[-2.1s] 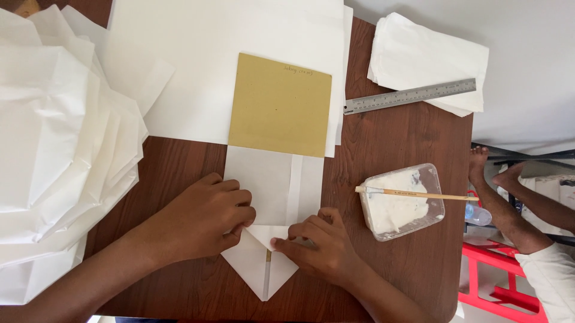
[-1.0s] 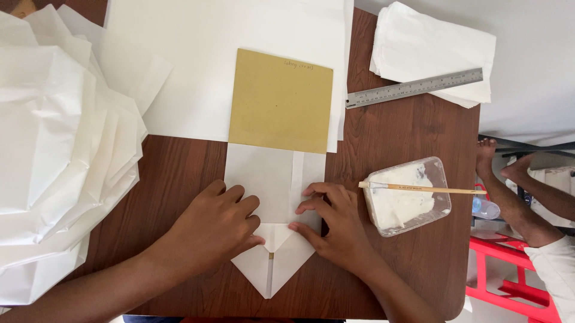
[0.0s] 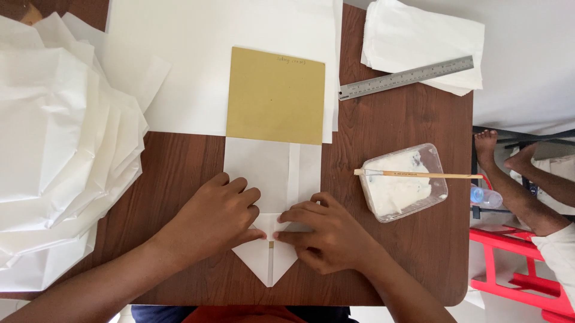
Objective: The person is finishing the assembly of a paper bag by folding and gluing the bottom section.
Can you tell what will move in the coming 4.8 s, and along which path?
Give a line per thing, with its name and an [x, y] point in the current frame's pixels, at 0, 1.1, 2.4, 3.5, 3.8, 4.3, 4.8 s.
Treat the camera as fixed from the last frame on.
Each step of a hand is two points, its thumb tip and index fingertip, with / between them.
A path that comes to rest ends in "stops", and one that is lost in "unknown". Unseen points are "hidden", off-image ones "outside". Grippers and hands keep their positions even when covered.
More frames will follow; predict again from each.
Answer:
white paper bag: [272, 202] [275, 213] [265, 182] [262, 176] [265, 166] [266, 160] [268, 157]
yellow-brown cardboard template: [276, 96] [276, 96] [235, 63] [233, 58] stops
wooden glue brush: [418, 174] [418, 174] [418, 174] [418, 173] [434, 184] [541, 236] [535, 246]
left hand: [264, 238]/[236, 222] [253, 173]/[240, 129] [263, 195]/[283, 178] [261, 200]/[280, 165] [264, 198]/[282, 159] [260, 191]/[278, 153] [260, 190]/[277, 151]
right hand: [297, 238]/[275, 240] [301, 207]/[306, 186] [514, 198]/[489, 204] [464, 173]/[453, 185] [486, 185]/[474, 188] outside/[550, 266] [572, 290]/[540, 278]

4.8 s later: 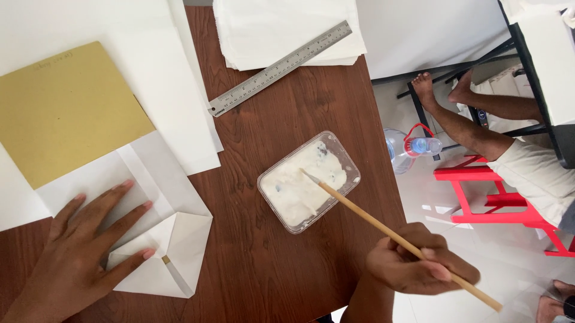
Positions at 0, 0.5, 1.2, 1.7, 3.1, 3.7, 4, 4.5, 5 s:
white paper bag: [139, 215] [126, 221] [115, 241] [114, 242] [126, 239] [126, 239] [129, 235] stops
wooden glue brush: [401, 240] [387, 232] [373, 253] [358, 242] outside outside [272, 285] [407, 209] [408, 192]
left hand: [144, 254]/[147, 206] [139, 253]/[124, 193] [149, 263]/[109, 197] [146, 262]/[106, 195] [156, 263]/[100, 189] [157, 264]/[100, 189] [160, 258]/[103, 186] [156, 269]/[110, 184] [155, 265]/[115, 179]
right hand: [450, 271]/[433, 256] [469, 242]/[440, 240] [440, 272]/[422, 241] [452, 252]/[421, 241] outside/[265, 318] outside/[249, 319] [342, 243]/[325, 228] [434, 204]/[413, 201] [434, 187]/[419, 188]

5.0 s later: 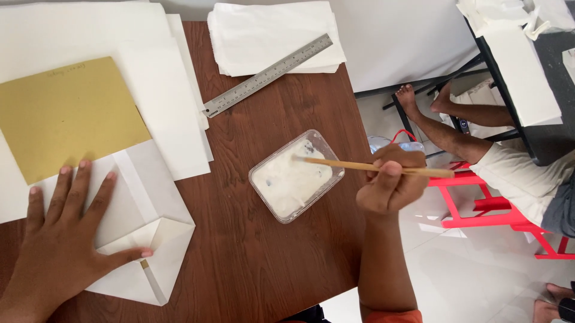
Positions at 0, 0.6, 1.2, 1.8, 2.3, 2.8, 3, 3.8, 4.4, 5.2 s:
wooden glue brush: [373, 167] [327, 182] [281, 256] [235, 288] [236, 303] [234, 288] [230, 301] [224, 299] [234, 283] [234, 299]
left hand: [147, 256]/[110, 172] [153, 252]/[108, 175] stops
right hand: [397, 163]/[388, 170] [385, 159]/[365, 170] [303, 255]/[303, 247] [269, 291]/[285, 299] [270, 296]/[287, 303] [272, 287]/[277, 295] [270, 300]/[275, 299] [267, 301]/[269, 299] [267, 283]/[257, 284] [269, 300]/[282, 304]

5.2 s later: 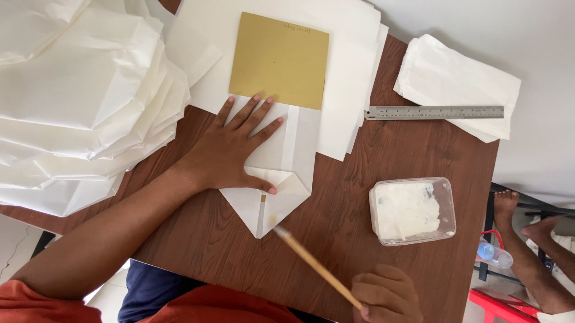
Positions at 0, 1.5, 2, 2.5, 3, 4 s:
white paper bag: [270, 164] [270, 167] [270, 167] [270, 168] [271, 167] [256, 171]
wooden glue brush: [328, 275] [358, 291] [355, 282] [470, 241] [452, 206] [444, 206]
left hand: [277, 195]/[283, 117] [277, 195]/[283, 118] [277, 195]/[283, 118] [275, 200]/[288, 117] [275, 200]/[292, 119] [262, 187]/[273, 123]
right hand: [362, 298]/[371, 310] [390, 299]/[379, 296] [394, 301]/[384, 308] [539, 240]/[517, 240] [493, 200]/[500, 211] [241, 273]/[251, 262]

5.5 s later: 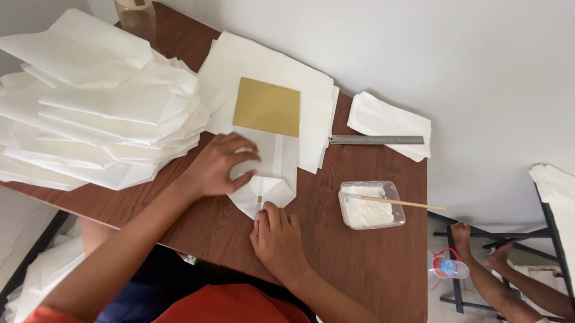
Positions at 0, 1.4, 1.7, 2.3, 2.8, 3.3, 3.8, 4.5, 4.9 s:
left hand: [254, 172]/[259, 164] [254, 206]/[248, 207] [258, 204]/[251, 203] [257, 201]/[255, 201] [258, 197]/[254, 199] [257, 198]/[254, 186] [255, 195]/[253, 182] [250, 205]/[254, 181] [255, 218]/[254, 204]
right hand: [260, 219]/[261, 221] [282, 210]/[283, 207] [281, 209]/[282, 207] [277, 204]/[280, 206] [276, 203]/[280, 203] [274, 199]/[280, 189] [276, 207]/[281, 182] [269, 196]/[277, 180] [278, 208]/[278, 206]

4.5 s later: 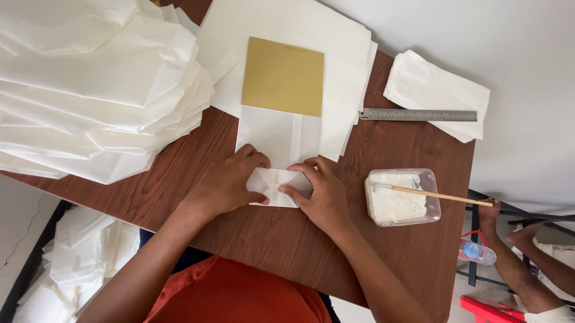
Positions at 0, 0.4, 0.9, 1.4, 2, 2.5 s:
white paper bag: [279, 157] [277, 157] [279, 159] [287, 161] [238, 223] [220, 216]
yellow-brown cardboard template: [283, 77] [283, 77] [283, 77] [298, 77] [99, 150] [77, 188]
left hand: [261, 200]/[266, 171] [266, 217]/[265, 201] [263, 224]/[264, 205] [262, 227]/[262, 214] [135, 217]/[103, 204] [103, 226]/[99, 213]
right hand: [283, 188]/[293, 170] [293, 205]/[293, 204] [318, 185]/[323, 178] [313, 193]/[326, 177] [311, 226]/[303, 197] [286, 240]/[283, 242]

